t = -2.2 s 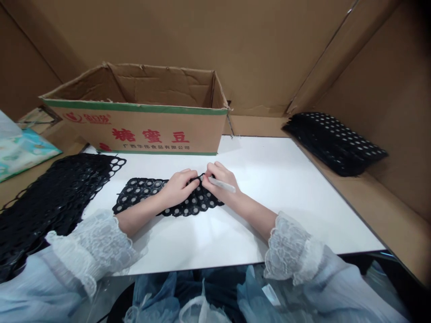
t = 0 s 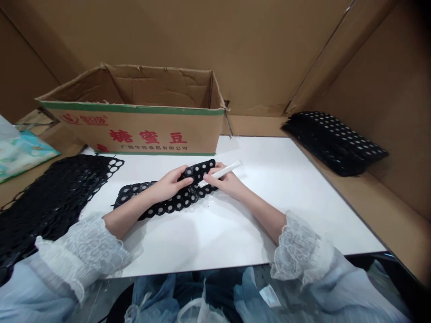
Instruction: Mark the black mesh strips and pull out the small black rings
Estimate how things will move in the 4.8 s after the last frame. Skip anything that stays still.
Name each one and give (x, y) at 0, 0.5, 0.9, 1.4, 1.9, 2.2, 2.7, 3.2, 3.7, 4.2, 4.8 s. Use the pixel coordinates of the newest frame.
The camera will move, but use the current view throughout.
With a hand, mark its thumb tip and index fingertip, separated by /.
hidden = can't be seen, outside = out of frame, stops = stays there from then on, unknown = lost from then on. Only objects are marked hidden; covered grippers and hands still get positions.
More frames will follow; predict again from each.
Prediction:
white marking pen: (221, 173) (222, 173) (224, 176) (219, 182) (223, 172) (223, 170) (223, 172) (216, 179) (230, 168) (231, 167) (220, 173)
left hand: (195, 178)/(194, 178) (197, 186)/(199, 177) (196, 190)/(197, 188) (200, 183)/(199, 184) (198, 183)/(200, 178) (198, 192)/(197, 189) (196, 191)/(195, 188) (198, 187)/(196, 186) (201, 184)/(199, 185) (198, 174)/(195, 182) (199, 177)/(190, 184)
right hand: (205, 178)/(206, 182) (205, 176)/(211, 183) (205, 179)/(214, 185) (205, 177)/(211, 183) (205, 178)/(214, 183) (206, 174)/(214, 181) (204, 176)/(210, 182) (201, 177)/(209, 181) (211, 167)/(216, 176) (212, 166)/(216, 174) (205, 169)/(208, 174)

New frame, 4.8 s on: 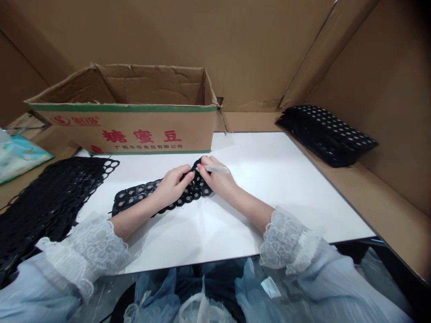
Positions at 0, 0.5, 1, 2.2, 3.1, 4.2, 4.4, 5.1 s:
white marking pen: (215, 169) (224, 163) (224, 164) (224, 163) (216, 174) (220, 172) (217, 168) (229, 164)
left hand: (195, 173)/(186, 181) (192, 170)/(186, 178) (198, 177)/(197, 177) (200, 182)/(195, 181) (199, 178)/(200, 178) (199, 179)/(196, 180) (200, 180)/(196, 182) (196, 170)/(189, 179)
right hand: (200, 166)/(203, 171) (207, 164)/(213, 171) (207, 166)/(214, 172) (207, 167)/(215, 174) (201, 169)/(207, 175) (202, 171)/(211, 179) (204, 169)/(211, 175) (207, 164)/(212, 172)

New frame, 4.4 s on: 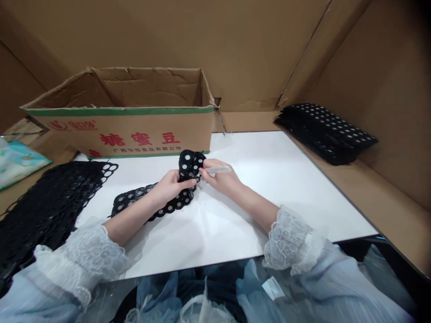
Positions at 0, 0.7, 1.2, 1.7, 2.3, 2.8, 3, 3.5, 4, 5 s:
white marking pen: (216, 170) (228, 165) (218, 177) (221, 169) (225, 161) (215, 176) (217, 176) (226, 159) (225, 167) (226, 160)
left hand: (199, 181)/(195, 184) (195, 172)/(188, 181) (194, 174)/(184, 184) (192, 172)/(186, 182) (197, 177)/(197, 176) (197, 175)/(198, 175) (197, 174)/(199, 171) (198, 180)/(194, 169) (196, 177)/(196, 175) (196, 175)/(193, 168)
right hand: (203, 170)/(210, 177) (206, 165)/(212, 174) (199, 172)/(206, 179) (202, 166)/(208, 175) (206, 165)/(212, 172) (201, 168)/(203, 173) (203, 165)/(204, 170) (206, 163)/(213, 170) (203, 171)/(212, 176) (206, 163)/(212, 170)

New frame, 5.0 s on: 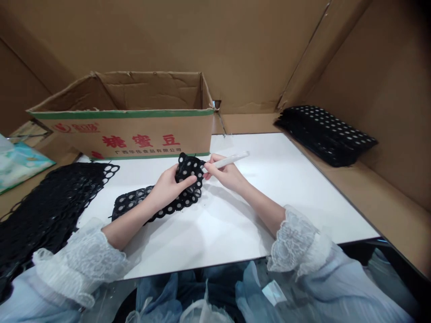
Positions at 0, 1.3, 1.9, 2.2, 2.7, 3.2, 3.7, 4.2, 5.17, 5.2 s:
white marking pen: (226, 161) (218, 180) (222, 169) (227, 162) (224, 164) (224, 166) (214, 186) (214, 182) (225, 168) (225, 168)
left hand: (196, 176)/(193, 170) (198, 182)/(195, 182) (195, 174)/(190, 176) (185, 168)/(186, 173) (192, 174)/(191, 180) (193, 175)/(193, 182) (193, 176)/(190, 182) (193, 174)/(189, 182) (195, 177)/(193, 179) (195, 177)/(193, 179)
right hand: (206, 164)/(212, 171) (200, 175)/(206, 180) (202, 172)/(211, 178) (206, 173)/(216, 178) (204, 166)/(208, 173) (204, 167)/(208, 174) (198, 174)/(199, 177) (199, 170)/(203, 177) (203, 169)/(209, 176) (203, 169)/(210, 177)

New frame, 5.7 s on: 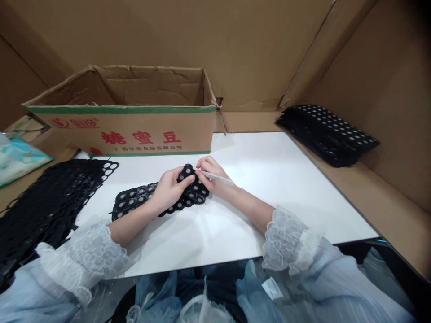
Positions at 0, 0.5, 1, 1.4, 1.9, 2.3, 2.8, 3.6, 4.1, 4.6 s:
white marking pen: (217, 178) (223, 163) (223, 161) (224, 161) (226, 167) (224, 175) (221, 174) (224, 171) (218, 174) (225, 164)
left hand: (196, 176)/(195, 179) (190, 172)/(188, 175) (195, 177)/(192, 176) (193, 176)/(194, 178) (193, 175)/(191, 178) (192, 174)/(187, 178) (194, 173)/(192, 174) (194, 175)/(191, 181) (197, 174)/(195, 177) (183, 164)/(184, 167)
right hand: (199, 172)/(202, 176) (204, 165)/(212, 173) (206, 163)/(212, 172) (207, 162)/(212, 171) (204, 166)/(209, 174) (200, 172)/(204, 178) (201, 167)/(205, 174) (202, 170)/(208, 177) (202, 167)/(205, 173) (223, 156)/(220, 155)

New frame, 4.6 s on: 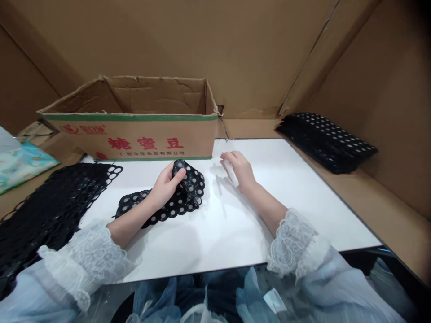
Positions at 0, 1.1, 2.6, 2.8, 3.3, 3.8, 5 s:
left hand: (186, 169)/(186, 172) (199, 188)/(196, 180) (193, 192)/(196, 191) (199, 195)/(198, 189) (192, 187)/(195, 191) (191, 189)/(194, 190) (171, 170)/(179, 170)
right hand: (224, 162)/(221, 161) (195, 185)/(200, 190) (199, 182)/(203, 185) (200, 184)/(206, 183) (195, 190)/(206, 185) (199, 185)/(209, 180) (199, 186)/(207, 181)

